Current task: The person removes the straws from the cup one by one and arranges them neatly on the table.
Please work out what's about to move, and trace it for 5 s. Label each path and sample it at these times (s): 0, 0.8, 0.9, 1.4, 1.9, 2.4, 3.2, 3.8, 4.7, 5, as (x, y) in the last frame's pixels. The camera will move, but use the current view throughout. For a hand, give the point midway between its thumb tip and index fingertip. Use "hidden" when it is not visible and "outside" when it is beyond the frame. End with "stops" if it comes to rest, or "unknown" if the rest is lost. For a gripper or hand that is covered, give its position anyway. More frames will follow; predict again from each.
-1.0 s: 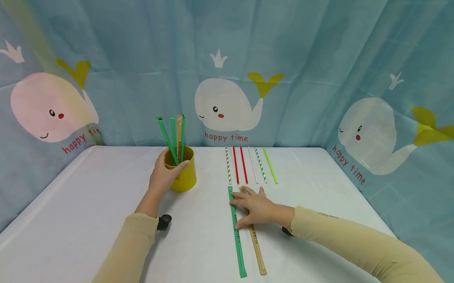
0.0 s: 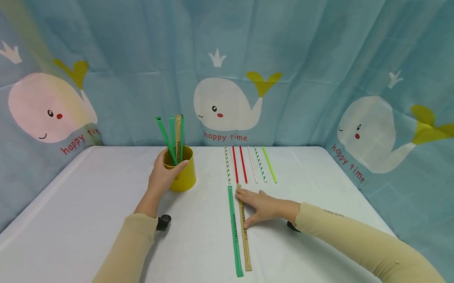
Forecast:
green paper-wrapped straw: (182, 142) (182, 142) (182, 142) (182, 142) (182, 142) (186, 139) (220, 126) (242, 150) (257, 188) (254, 201)
right hand: (234, 212) (225, 215) (223, 207) (190, 147) (174, 139) (180, 138) (214, 119) (239, 135) (249, 173) (246, 188)

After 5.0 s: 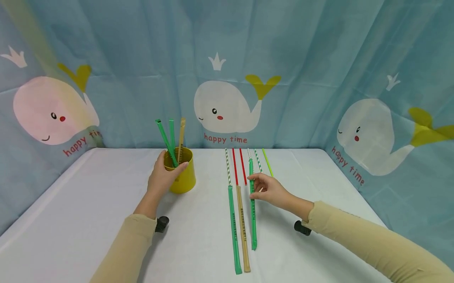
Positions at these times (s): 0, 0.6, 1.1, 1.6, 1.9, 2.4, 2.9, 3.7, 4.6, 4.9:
green paper-wrapped straw: (253, 203) (253, 222) (253, 227) stops
tan paper-wrapped straw: (181, 145) (181, 145) (181, 145) (181, 145) (181, 145) (181, 145) (181, 145) (184, 143) (205, 139) (216, 135)
right hand: (245, 189) (243, 208) (244, 209) (243, 206) (238, 188) (200, 154) (177, 142) (176, 142) (194, 137) (208, 129)

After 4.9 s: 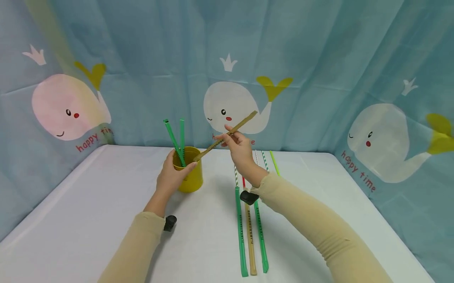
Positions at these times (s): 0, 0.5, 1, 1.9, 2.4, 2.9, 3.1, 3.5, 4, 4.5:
tan paper-wrapped straw: (226, 136) (245, 143) (255, 162) (258, 197) (269, 218) (273, 227) stops
right hand: (218, 129) (240, 135) (250, 147) (250, 185) (258, 204) (261, 213) (260, 214) (261, 212) (251, 195) (217, 167)

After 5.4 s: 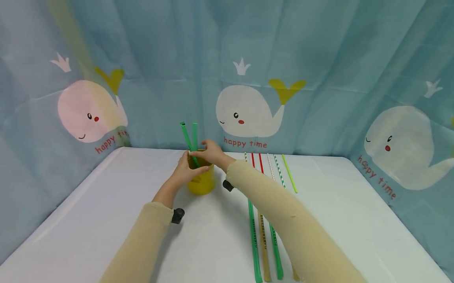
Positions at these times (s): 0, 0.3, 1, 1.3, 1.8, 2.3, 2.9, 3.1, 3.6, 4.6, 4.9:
green paper-wrapped straw: (195, 146) (196, 146) (214, 144) (219, 145) (239, 141) (264, 144) (287, 162) (292, 169) (295, 193) (299, 234) (300, 233)
green paper-wrapped straw: (191, 147) (191, 147) (212, 143) (203, 145) stops
right hand: (191, 149) (190, 150) (203, 152) (207, 150) (227, 142) (253, 142) (281, 151) (288, 153) (288, 177) (284, 214) (284, 213)

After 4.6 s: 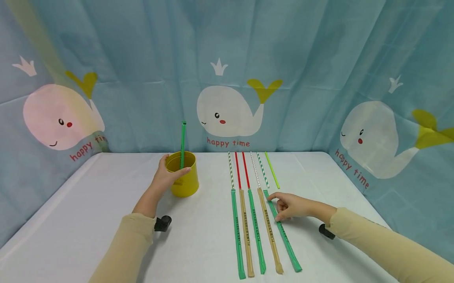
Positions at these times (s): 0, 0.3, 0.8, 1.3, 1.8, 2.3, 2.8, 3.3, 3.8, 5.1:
green paper-wrapped straw: (183, 146) (183, 146) (183, 146) (183, 146) (183, 146) (183, 146) (183, 146) (183, 146) (183, 147) (221, 142)
right hand: (267, 211) (266, 209) (268, 211) (264, 203) (267, 210) (262, 204) (219, 166) (183, 144) (176, 146) (217, 134)

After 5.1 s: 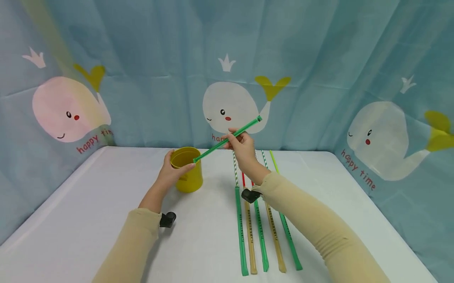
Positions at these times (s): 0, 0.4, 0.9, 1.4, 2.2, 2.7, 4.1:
green paper-wrapped straw: (227, 140) (252, 141) (268, 155) (280, 163) (289, 181) (290, 188) (299, 231)
right hand: (223, 131) (246, 129) (262, 147) (272, 160) (283, 162) (284, 165) (284, 206)

